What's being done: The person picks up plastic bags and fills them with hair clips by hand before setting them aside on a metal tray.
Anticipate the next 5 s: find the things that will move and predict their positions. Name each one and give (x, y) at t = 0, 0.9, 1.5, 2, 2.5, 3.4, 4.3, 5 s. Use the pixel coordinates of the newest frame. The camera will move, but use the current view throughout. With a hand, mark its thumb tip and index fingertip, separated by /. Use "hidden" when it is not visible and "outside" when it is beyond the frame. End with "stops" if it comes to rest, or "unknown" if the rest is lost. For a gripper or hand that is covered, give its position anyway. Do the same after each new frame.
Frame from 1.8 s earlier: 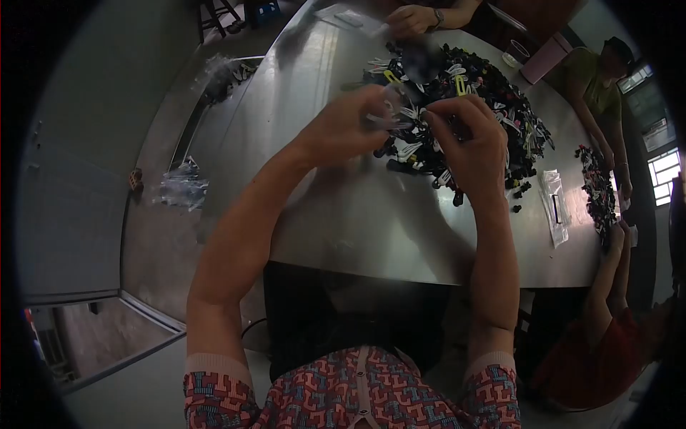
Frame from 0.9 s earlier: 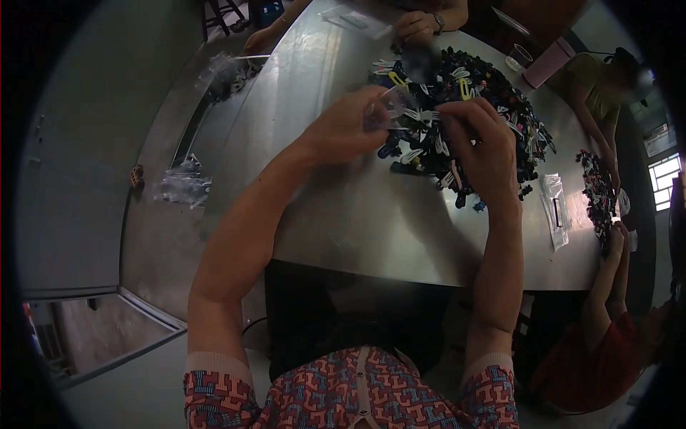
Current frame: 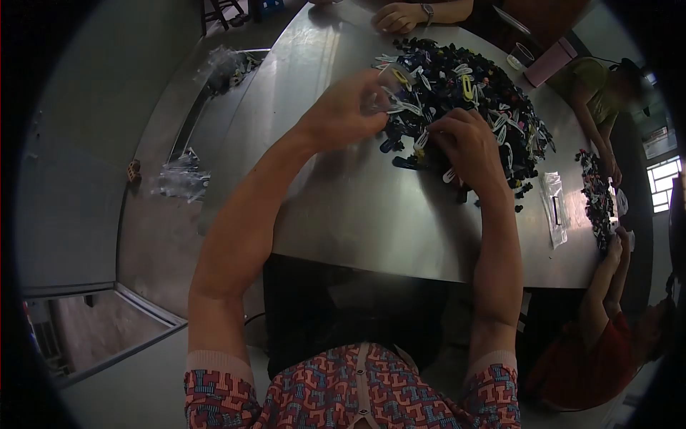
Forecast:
clear plastic bag: (384, 92) (386, 94) (401, 115) (389, 97) (400, 109) (403, 124) (404, 113) (400, 101)
small black claw clip: hidden (414, 155) (407, 113) hidden hidden hidden hidden hidden
small black claw clip: hidden hidden hidden (402, 143) (421, 112) hidden hidden hidden
left hand: (382, 116)/(397, 89) (381, 120)/(397, 93) (397, 138)/(404, 114) (383, 123)/(388, 112) (389, 133)/(395, 118) (404, 118)/(412, 97) (398, 100)/(403, 95) (386, 91)/(386, 85)
right hand: (439, 136)/(437, 130) (430, 159)/(424, 149) (419, 120)/(420, 106) (408, 145)/(417, 140) (426, 119)/(430, 111) (432, 114)/(426, 110) (436, 105)/(425, 95) (443, 108)/(432, 99)

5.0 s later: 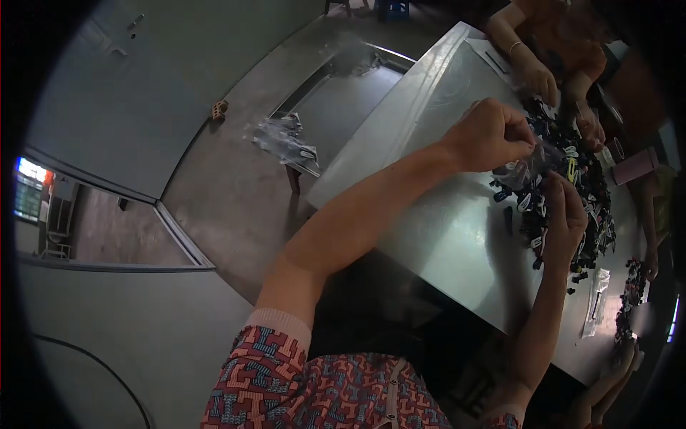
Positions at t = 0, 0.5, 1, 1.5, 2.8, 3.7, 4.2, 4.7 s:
clear plastic bag: (530, 165) (379, 73) (306, 123) (293, 127) hidden hidden hidden hidden
clear plastic bag: hidden hidden hidden hidden hidden (599, 291) (596, 295) (551, 223)
left hand: (527, 154)/(527, 149) (376, 48)/(373, 45) (312, 107)/(310, 107) (283, 116)/(277, 109) (497, 131)/(504, 104) (497, 145)/(506, 119) (501, 147)/(509, 124) (542, 179)/(536, 224)
right hand: (557, 186)/(550, 173) (533, 191)/(528, 183) (525, 196)/(519, 188) (521, 199)/(515, 190) (595, 298)/(602, 295) (599, 302)/(600, 295) (605, 301)/(606, 298) (560, 236)/(566, 231)

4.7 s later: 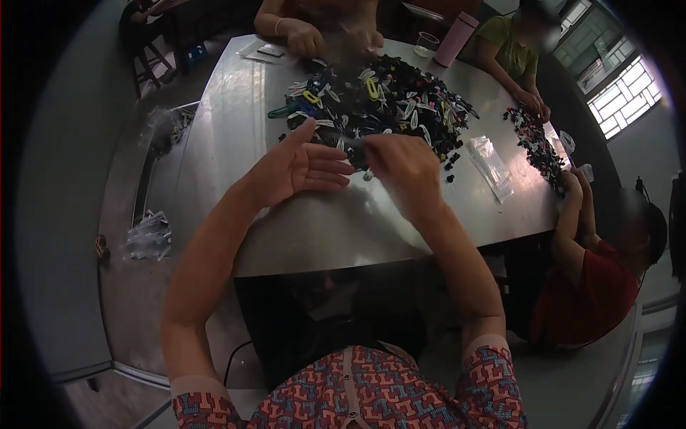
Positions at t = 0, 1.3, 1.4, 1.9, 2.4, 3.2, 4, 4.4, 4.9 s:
clear plastic bag: (352, 148) (318, 137) (312, 136) (316, 133) (315, 131) (318, 135) (319, 137) (315, 143) (315, 135)
left hand: (316, 122)/(346, 159) (307, 129)/(319, 127) (304, 127)/(315, 124) (304, 125)/(315, 122) (294, 120)/(303, 119) (301, 125)/(307, 124) (305, 130)/(312, 127) (306, 129)/(311, 128) (306, 132)/(312, 122)
right hand: (371, 150)/(372, 142) (450, 128)/(450, 119) (407, 116)/(403, 106) (344, 130)/(332, 125) (341, 125)/(334, 123) (339, 127)/(337, 127) (340, 126)/(370, 109) (337, 127)/(348, 124) (332, 138)/(332, 133)

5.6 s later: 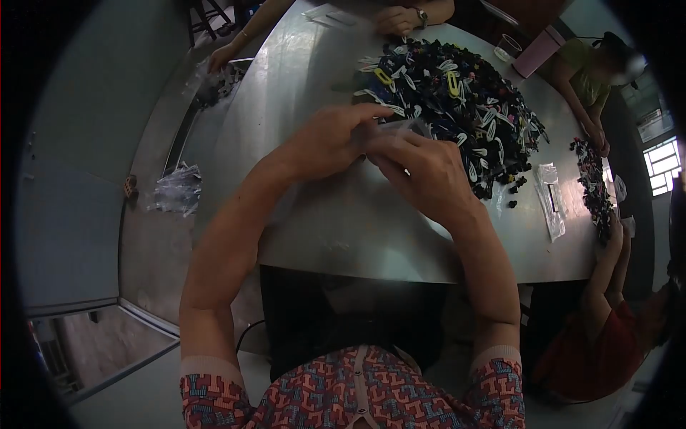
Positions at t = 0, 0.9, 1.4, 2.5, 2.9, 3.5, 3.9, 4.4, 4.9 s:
clear plastic bag: (392, 135) (376, 118) (355, 97) (360, 98) (356, 102) (362, 104) (359, 103) (376, 118) (365, 108)
black snap hair clip: hidden hidden hidden (371, 144) (371, 144) (373, 148) (398, 126) (379, 120) hidden
left hand: (370, 154)/(388, 109) (361, 138)/(383, 84) (343, 123)/(362, 68) (344, 123)/(357, 70) (349, 126)/(364, 76) (350, 131)/(366, 81) (346, 128)/(363, 78) (356, 137)/(378, 91) (352, 133)/(368, 82)
right hand: (380, 160)/(375, 146) (390, 154)/(375, 139) (406, 142)/(405, 133) (395, 147)/(395, 140) (388, 152)/(394, 145) (389, 155)/(392, 146) (414, 138)/(417, 130) (399, 132)/(406, 119) (406, 175)/(413, 163)

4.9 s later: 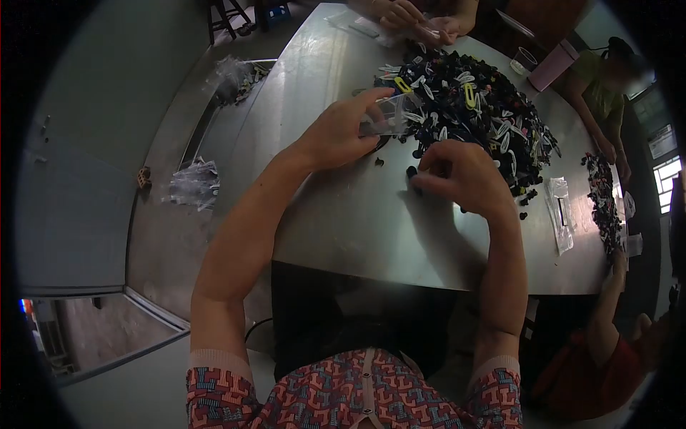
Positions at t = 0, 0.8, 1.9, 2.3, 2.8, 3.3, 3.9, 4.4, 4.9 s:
clear plastic bag: (386, 115) (398, 129) (380, 103) (380, 104) (380, 107) (386, 111) (396, 125) stops
dark blue snap hair clip: (414, 179) (399, 131) hidden hidden hidden hidden hidden hidden hidden
small black claw clip: hidden hidden hidden hidden (408, 139) (420, 127) (408, 124) hidden hidden
left hand: (372, 139)/(390, 91) (380, 149)/(404, 106) (370, 126)/(380, 80) (369, 126)/(383, 79) (371, 129)/(383, 84) (373, 133)/(387, 90) (378, 143)/(399, 100) stops
right hand: (422, 181)/(429, 171) (421, 134)/(417, 122) (422, 142)/(415, 131) (443, 137)/(439, 132) (418, 146)/(421, 137) (427, 132)/(428, 122) (411, 134)/(418, 119) (407, 132)/(412, 117) (410, 129)/(411, 122)

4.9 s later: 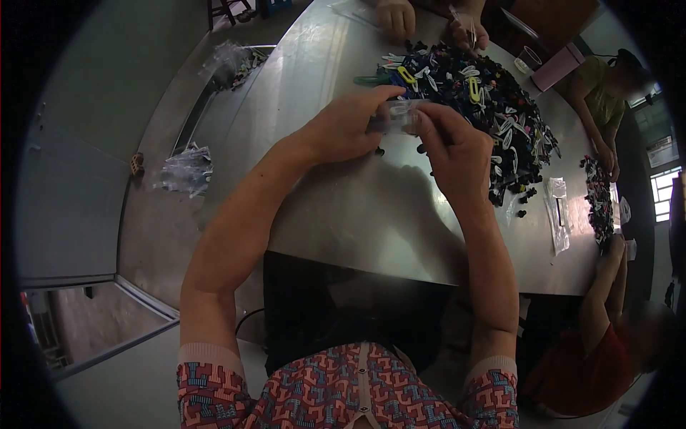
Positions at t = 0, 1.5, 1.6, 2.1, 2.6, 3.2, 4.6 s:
clear plastic bag: (397, 117) (397, 112) (397, 111) (408, 111) (409, 88) (190, 105) (189, 165)
left hand: (378, 132)/(404, 88) (375, 131)/(398, 85) (378, 131)/(399, 85) (394, 151)/(405, 115) (386, 91)/(388, 82) (185, 100)/(183, 93) (217, 164)/(211, 154)
right hand: (415, 119)/(416, 111) (420, 116)/(422, 108) (427, 114)/(426, 103) (421, 118)/(415, 111) (433, 111)/(431, 101) (383, 151)/(371, 143) (384, 156)/(372, 148)

